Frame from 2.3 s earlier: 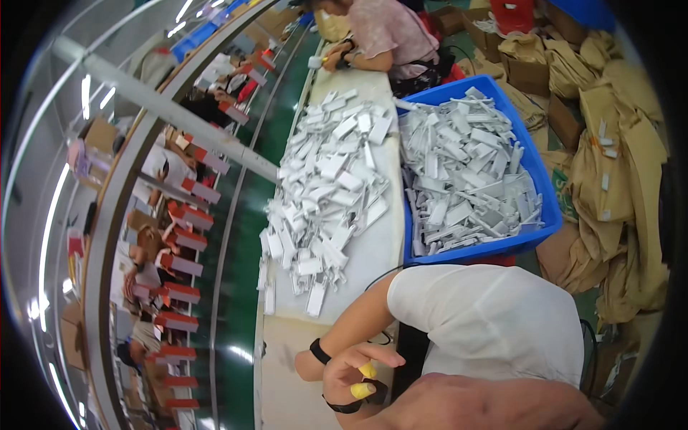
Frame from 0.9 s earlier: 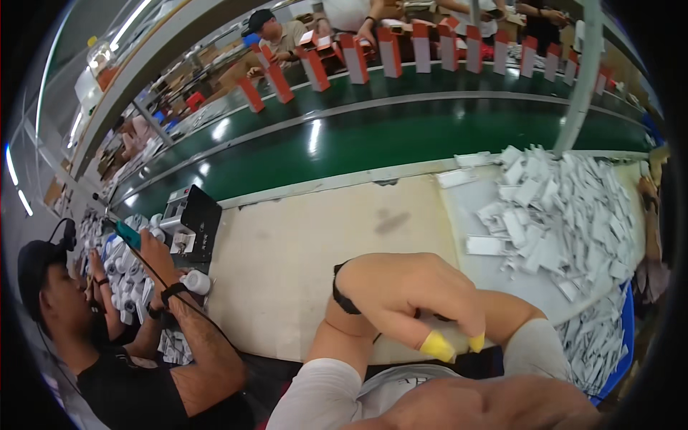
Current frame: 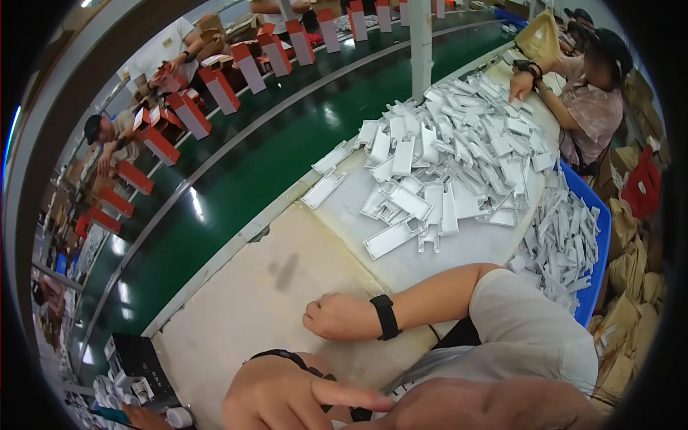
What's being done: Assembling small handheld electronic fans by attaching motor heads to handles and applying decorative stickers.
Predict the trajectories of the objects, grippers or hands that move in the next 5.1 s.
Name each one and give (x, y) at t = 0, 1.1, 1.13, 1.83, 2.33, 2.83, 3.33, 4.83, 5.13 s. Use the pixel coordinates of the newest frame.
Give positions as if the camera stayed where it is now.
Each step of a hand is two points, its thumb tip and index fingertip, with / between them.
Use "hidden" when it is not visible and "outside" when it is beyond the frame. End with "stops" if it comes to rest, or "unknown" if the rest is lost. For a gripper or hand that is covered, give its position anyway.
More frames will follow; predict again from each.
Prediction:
left hand: outside outside outside outside outside outside outside (418, 365)/(429, 353) (522, 253)/(519, 249)

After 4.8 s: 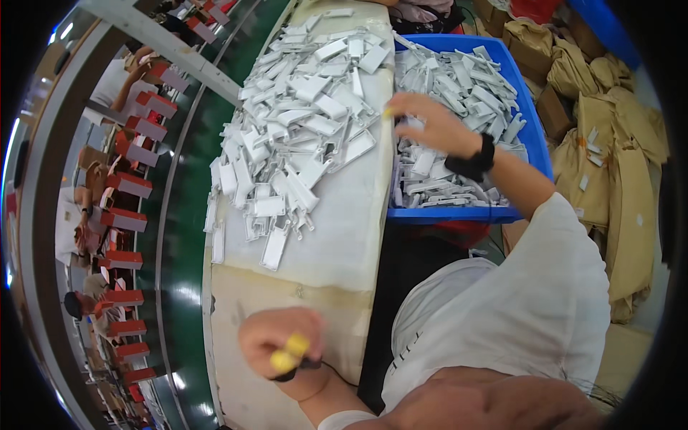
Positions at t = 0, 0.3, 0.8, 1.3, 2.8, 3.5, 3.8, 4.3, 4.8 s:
bunch of white plastic handle covers: (424, 157) (424, 157) (424, 157) (437, 137) (445, 96) (227, 189) (228, 206) (235, 220) (235, 220)
left hand: (290, 364)/(308, 345) (400, 169)/(402, 162) (406, 145)/(402, 148) (431, 146)/(399, 143) (460, 118)/(422, 96) (259, 190)/(228, 192) (248, 212)/(225, 208) (232, 252)/(209, 246) (251, 410)/(229, 412)
right hand: (401, 132)/(394, 113) (413, 73)/(419, 75) (429, 142)/(423, 128) (454, 139)/(458, 113) (449, 101)/(445, 88) (245, 187)/(228, 164) (238, 183)/(223, 164) (196, 161)/(187, 146) (243, 329)/(239, 333)

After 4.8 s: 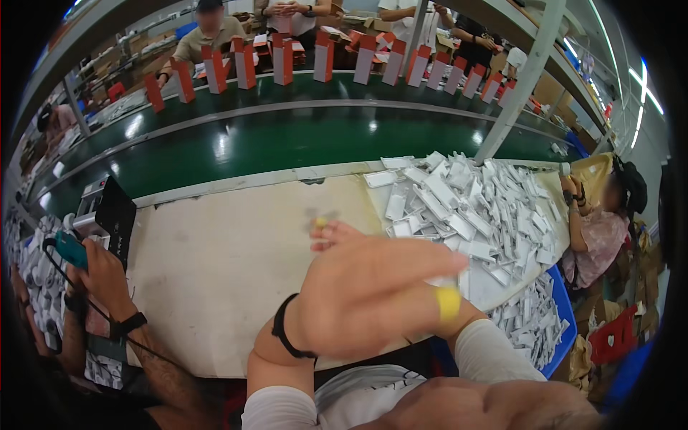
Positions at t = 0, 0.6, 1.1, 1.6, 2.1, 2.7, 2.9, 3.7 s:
left hand: (418, 302)/(442, 282) (430, 276)/(429, 264) (398, 237)/(406, 229) (366, 222)/(367, 215) stops
right hand: (334, 230)/(317, 224) (318, 267)/(311, 259) (346, 275)/(324, 258) (332, 260)/(314, 246) stops

